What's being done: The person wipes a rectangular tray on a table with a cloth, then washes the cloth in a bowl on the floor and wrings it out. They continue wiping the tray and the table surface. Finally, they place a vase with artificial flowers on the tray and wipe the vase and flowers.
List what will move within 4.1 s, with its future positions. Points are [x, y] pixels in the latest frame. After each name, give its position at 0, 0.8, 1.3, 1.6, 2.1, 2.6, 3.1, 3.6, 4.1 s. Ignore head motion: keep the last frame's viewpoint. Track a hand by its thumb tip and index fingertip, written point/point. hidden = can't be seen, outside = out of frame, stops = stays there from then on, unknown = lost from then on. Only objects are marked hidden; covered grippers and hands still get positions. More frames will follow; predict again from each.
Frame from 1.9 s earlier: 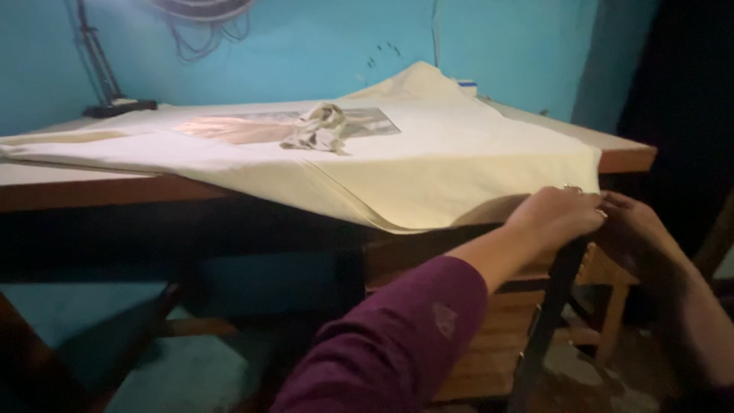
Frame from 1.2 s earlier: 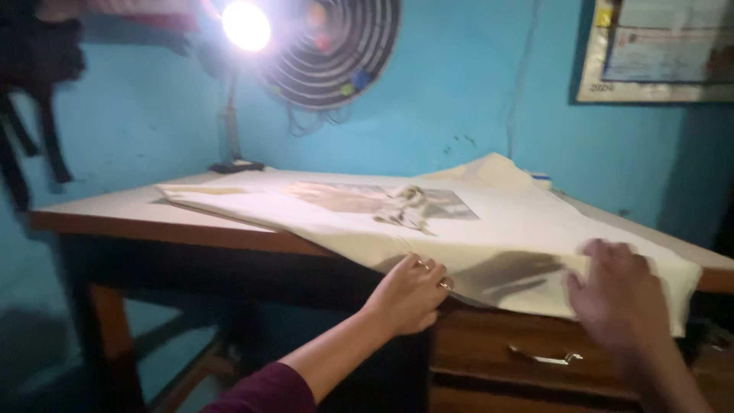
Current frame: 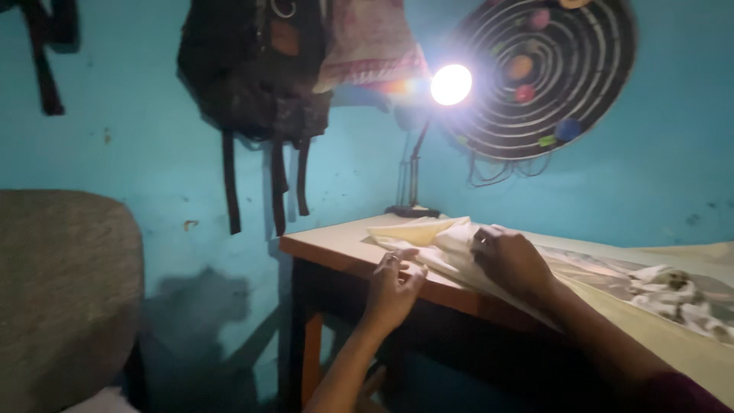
cream tablecloth: [608, 287] [541, 292] [537, 286] [530, 287] [558, 285] [588, 310] [585, 301] [583, 275] [576, 287]
left hand: [422, 270]/[416, 252] [326, 267]/[315, 258] [322, 302]/[309, 286] [329, 290]/[316, 276] [373, 290]/[351, 266] [584, 390]/[574, 306] [517, 290]/[492, 278] [524, 261]/[499, 251] [520, 271]/[510, 260]
right hand: [476, 257]/[478, 251] [413, 305]/[407, 284] [369, 304]/[383, 257] [375, 315]/[369, 263] [522, 345]/[528, 296] outside outside outside outside

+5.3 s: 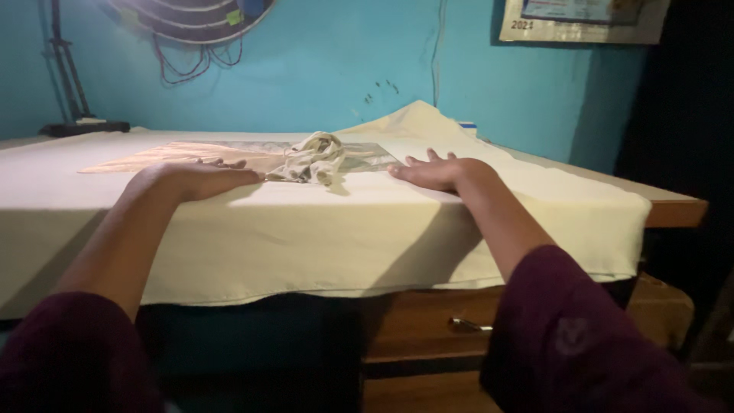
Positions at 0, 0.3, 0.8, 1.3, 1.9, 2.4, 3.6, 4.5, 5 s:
cream tablecloth: [287, 184] [280, 166] [279, 182] [258, 177] stops
stained off-white rag: [312, 159] [312, 159] [312, 159] [312, 159] [312, 159] [317, 160] [200, 158] [226, 163] [216, 140]
left hand: [260, 181]/[243, 161] [272, 162]/[261, 152] [266, 166]/[238, 159] [247, 174]/[227, 157] [15, 232]/outside [185, 217]/[180, 226] [150, 201]/[168, 186] [137, 181]/[150, 167] [147, 188]/[159, 181]
right hand: [391, 171]/[410, 157] [402, 156]/[416, 151] [389, 159]/[406, 154] [370, 176]/[391, 159] [349, 189]/[362, 184] [321, 166]/[312, 167] [198, 182]/[181, 175] [208, 172]/[215, 176] [209, 164]/[202, 153]

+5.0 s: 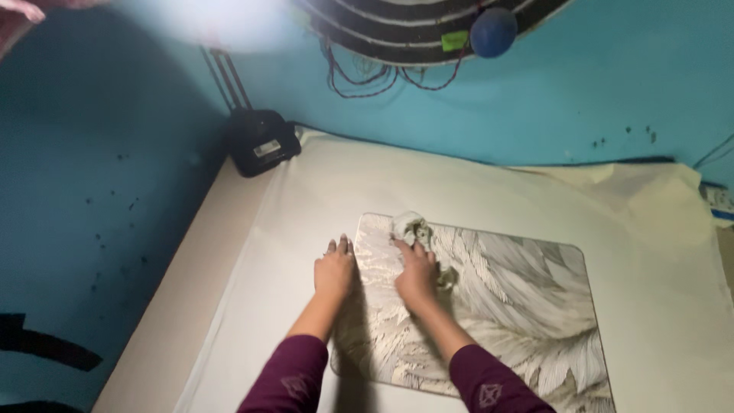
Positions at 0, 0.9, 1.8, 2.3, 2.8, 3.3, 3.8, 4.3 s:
stained off-white rag: [417, 237] [626, 363] [551, 347] [696, 365] [639, 335] [648, 348] outside outside
left hand: [343, 263]/[348, 243] [389, 353]/[405, 300] [388, 342]/[402, 304] [502, 342]/[513, 269] [518, 348]/[513, 270] [511, 343]/[515, 280] outside outside
right hand: [411, 274]/[398, 242] [579, 381]/[582, 350] [548, 371]/[527, 348] [657, 352]/[686, 341] [614, 346]/[596, 333] [608, 344]/[602, 328] outside outside

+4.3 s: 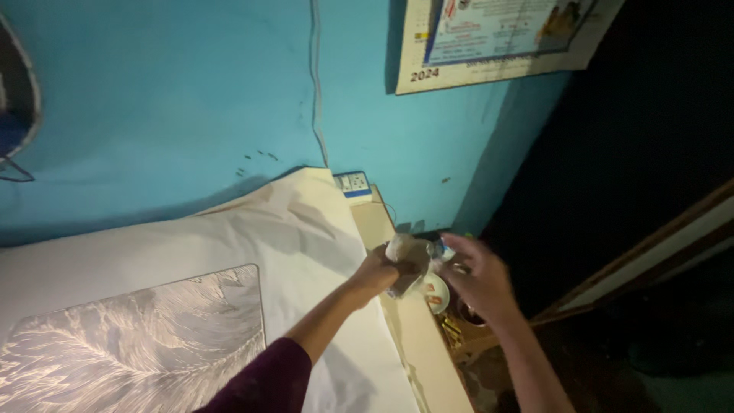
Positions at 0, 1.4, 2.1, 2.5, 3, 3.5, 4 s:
stained off-white rag: [409, 264] [355, 308] [545, 326] [536, 299] [426, 255] stops
left hand: [414, 269]/[413, 253] [344, 257]/[347, 234] [533, 321]/[529, 329] [515, 309]/[507, 316] [505, 330]/[498, 332] [525, 376]/[516, 376] [510, 406]/[493, 374]
right hand: [435, 263]/[445, 235] [361, 313]/[363, 288] [524, 344]/[546, 319] [524, 327]/[534, 309] [514, 370]/[506, 356] [548, 374]/[544, 370] [503, 392]/[502, 389]

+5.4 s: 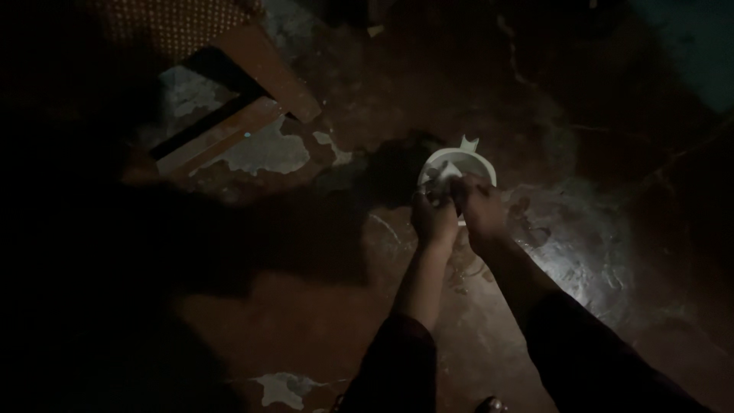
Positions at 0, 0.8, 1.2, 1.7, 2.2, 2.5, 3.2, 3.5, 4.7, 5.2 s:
small white wet cloth: [448, 180] hidden hidden hidden hidden hidden [359, 177] outside outside outside
left hand: [446, 190]/[433, 181] [445, 163]/[442, 151] [461, 154]/[456, 150] [456, 163]/[462, 161] [459, 130]/[470, 129] [456, 130]/[459, 130] [355, 206]/[320, 156] outside outside outside
right hand: [461, 180]/[452, 183] [465, 124]/[461, 147] [455, 134]/[458, 148] [481, 137]/[470, 154] [490, 92]/[497, 97] [475, 79]/[465, 95] [402, 170]/[379, 129] outside/[101, 394] outside outside

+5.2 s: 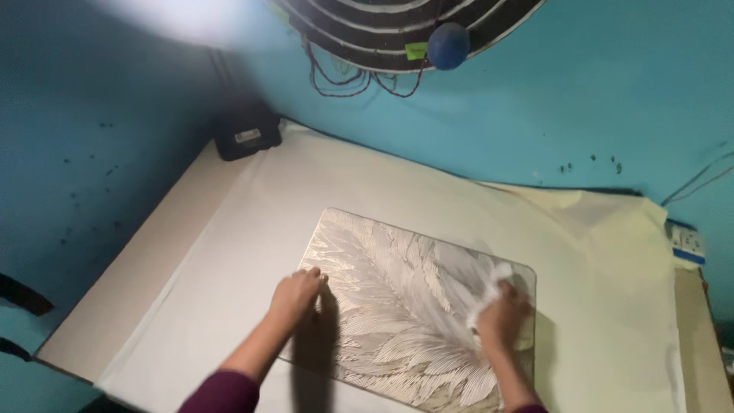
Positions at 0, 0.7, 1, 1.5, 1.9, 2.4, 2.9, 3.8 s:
small white wet cloth: [493, 293] [406, 233] [360, 220] [295, 273] [301, 317] [383, 332] [512, 373] [486, 264]
left hand: [316, 290]/[320, 280] [335, 254]/[343, 231] [330, 255]/[338, 236] [288, 278]/[296, 231] [313, 264]/[326, 240] [363, 301]/[373, 271] [385, 286]/[407, 259] [385, 279]/[416, 250]
right hand: [490, 291]/[493, 280] [400, 247]/[400, 228] [368, 242]/[360, 222] [317, 280]/[318, 279] [304, 343]/[307, 339] [379, 336]/[387, 339] [499, 394]/[503, 381] [486, 288]/[485, 258]

